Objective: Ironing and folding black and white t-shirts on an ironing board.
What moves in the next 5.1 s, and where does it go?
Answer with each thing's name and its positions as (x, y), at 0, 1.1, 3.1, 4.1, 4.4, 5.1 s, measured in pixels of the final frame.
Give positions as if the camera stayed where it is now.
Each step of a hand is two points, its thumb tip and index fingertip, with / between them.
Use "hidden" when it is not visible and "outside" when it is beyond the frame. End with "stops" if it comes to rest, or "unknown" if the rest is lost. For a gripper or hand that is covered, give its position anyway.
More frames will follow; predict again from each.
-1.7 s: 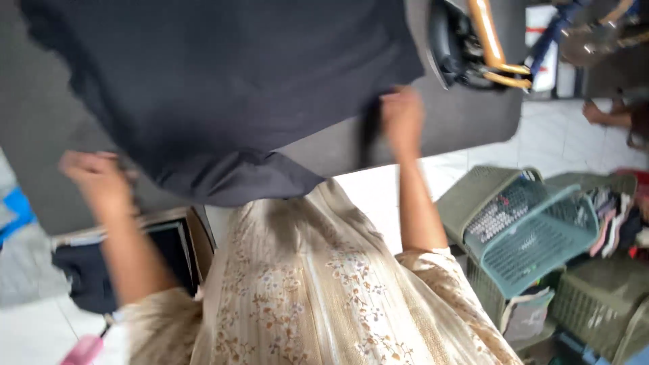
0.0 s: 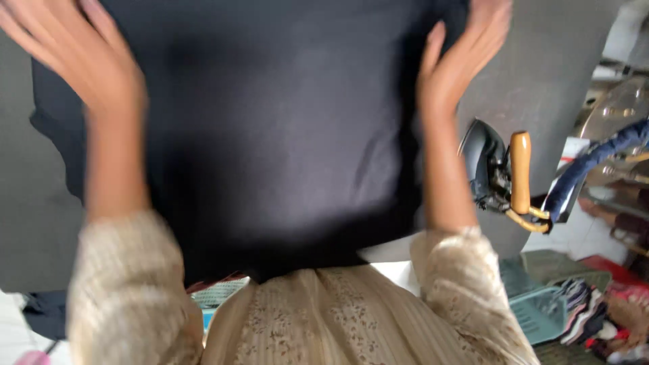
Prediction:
black long-sleeved shirt with pink graphic print: (269, 127) (243, 148) (243, 148) (230, 160) (215, 173) (218, 196)
steam iron with wooden handle: (497, 170) (370, 182) (381, 95) (267, 214) (134, 231) (268, 243)
left hand: (118, 65)/(99, 39) (27, 161)/(17, 160) (78, 110)/(51, 74) (124, 253)/(103, 252) (108, 268)/(113, 263) (198, 279)/(200, 262)
right hand: (432, 44)/(470, 17) (338, 181)/(366, 171) (383, 55)/(398, 65) (246, 213)/(261, 197) (118, 234)/(111, 211) (259, 257)/(253, 236)

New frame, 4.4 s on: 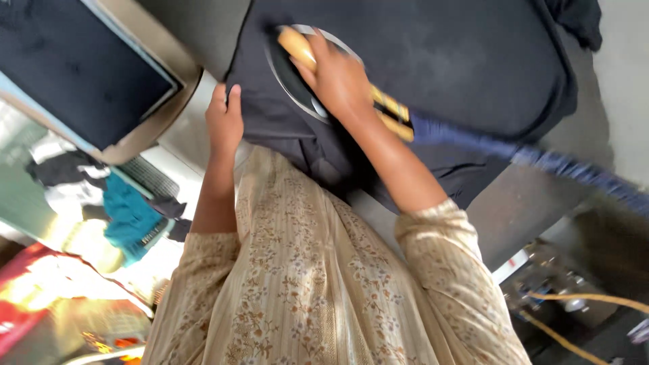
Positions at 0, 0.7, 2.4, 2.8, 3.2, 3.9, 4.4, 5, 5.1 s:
black long-sleeved shirt with pink graphic print: (406, 76) (403, 99) (373, 89) (440, 82) (427, 81) (429, 91) (428, 94) (396, 101) (407, 109)
steam iron with wooden handle: (312, 71) (398, 171) (542, 240) stops
left hand: (235, 87)/(229, 85) (277, 158)/(275, 143) unknown
right hand: (298, 62)/(315, 34) (388, 179)/(398, 157) (497, 225)/(499, 214) (535, 173)/(528, 177) (529, 178)/(529, 186) (512, 189)/(529, 174) (508, 184)/(519, 180) (493, 186)/(508, 179) (519, 218)/(544, 214)

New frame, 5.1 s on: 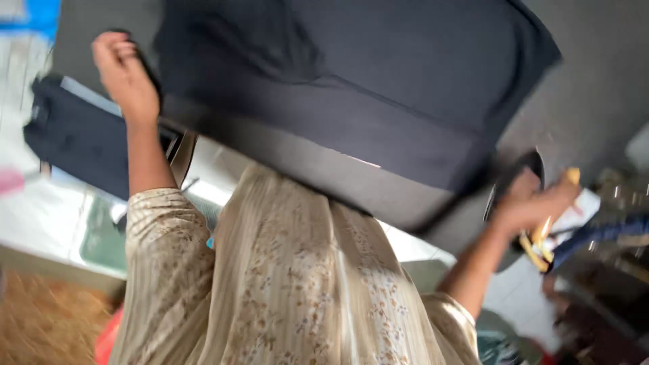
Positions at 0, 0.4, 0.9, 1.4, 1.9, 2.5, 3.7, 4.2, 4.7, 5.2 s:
black long-sleeved shirt with pink graphic print: (350, 76) (348, 75) (343, 68) (333, 65) (329, 60) (329, 60) (294, 66) (325, 41) (358, 72) (374, 87)
steam iron with wooden handle: (529, 198) (523, 203) (360, 167) (194, 72) (306, 120) (498, 169) (524, 219) stops
left hand: (127, 53)/(125, 43) (168, 98)/(161, 81) (175, 87)/(168, 85) (170, 71)/(144, 69) (190, 63)/(181, 34) (179, 34)/(172, 2) (162, 102)/(158, 83) (240, 78)/(223, 39) (235, 61)/(230, 40) (244, 73)/(253, 74)
right hand: (516, 175)/(543, 166) (544, 192)/(557, 193) (360, 165)/(384, 153) (192, 74)/(214, 54) (304, 124)/(328, 120) (521, 152)/(530, 167) unknown

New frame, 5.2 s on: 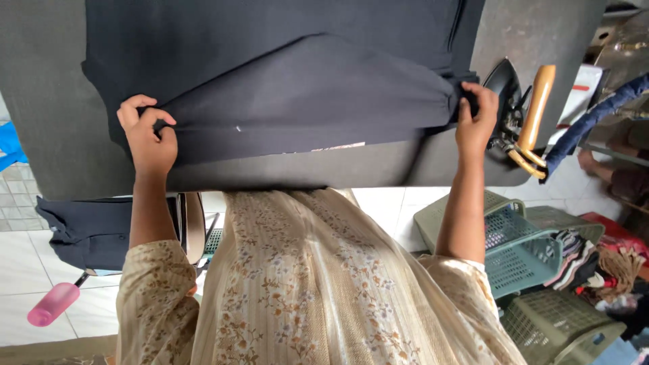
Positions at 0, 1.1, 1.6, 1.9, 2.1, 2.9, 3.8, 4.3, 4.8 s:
black long-sleeved shirt with pink graphic print: (289, 81) (278, 120) (240, 146) (293, 116) (284, 131) (298, 121) (283, 126) (255, 138) (218, 143)
right hand: (454, 104)/(463, 85) (489, 86)/(492, 87) (421, 40)/(425, 42) outside outside (448, 140)/(444, 122) (416, 97)/(439, 70) (288, 158)/(282, 145) (193, 251)/(165, 233)

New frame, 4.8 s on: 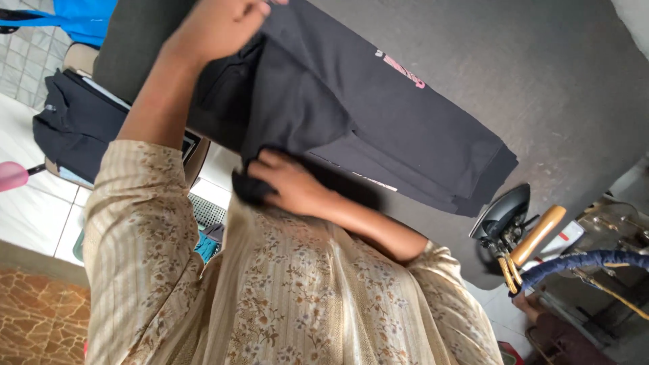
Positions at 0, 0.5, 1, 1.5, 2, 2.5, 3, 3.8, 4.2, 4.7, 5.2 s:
black long-sleeved shirt with pink graphic print: (345, 112) (390, 111) (424, 117) (463, 129) (515, 151) (438, 140) (382, 146) (413, 143) (526, 204) (418, 129) (420, 134)
right hand: (270, 194)/(257, 166) (424, 197)/(444, 187) (533, 191)/(566, 176) (522, 175)/(554, 161) (510, 206)/(535, 209) (527, 222)/(532, 224) (376, 196)/(382, 170) (436, 143)/(463, 129) (432, 227)/(451, 201) (354, 209)/(354, 183) (550, 193)/(563, 194)

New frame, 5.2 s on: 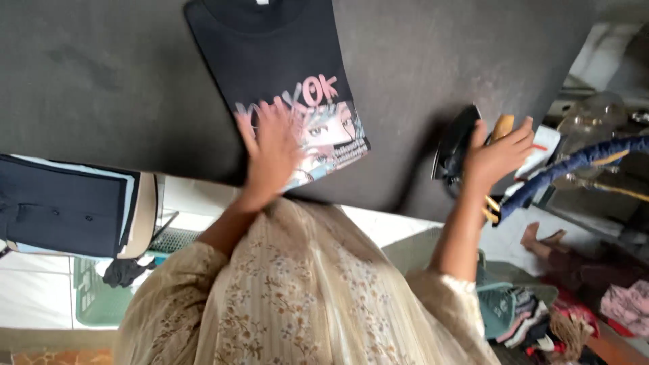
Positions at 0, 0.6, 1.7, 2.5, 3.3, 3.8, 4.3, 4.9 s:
black long-sleeved shirt with pink graphic print: (284, 86) (263, 125) (263, 125) (309, 106) (110, 254) (147, 228) (99, 256) (101, 265)
steam iron with wooden handle: (469, 152) (396, 107) (349, 76) (321, 251) stops
left hand: (272, 128)/(251, 104) (281, 194)/(276, 192) (311, 122)/(279, 100) (292, 145)/(265, 134) (174, 246)/(168, 235) unknown
right hand: (472, 126)/(484, 124) (392, 87)/(423, 68) (345, 64)/(359, 40) (390, 103)/(392, 99) (204, 202)/(204, 180) (206, 165)/(211, 169) (189, 195)/(191, 192) (215, 215)/(212, 210)

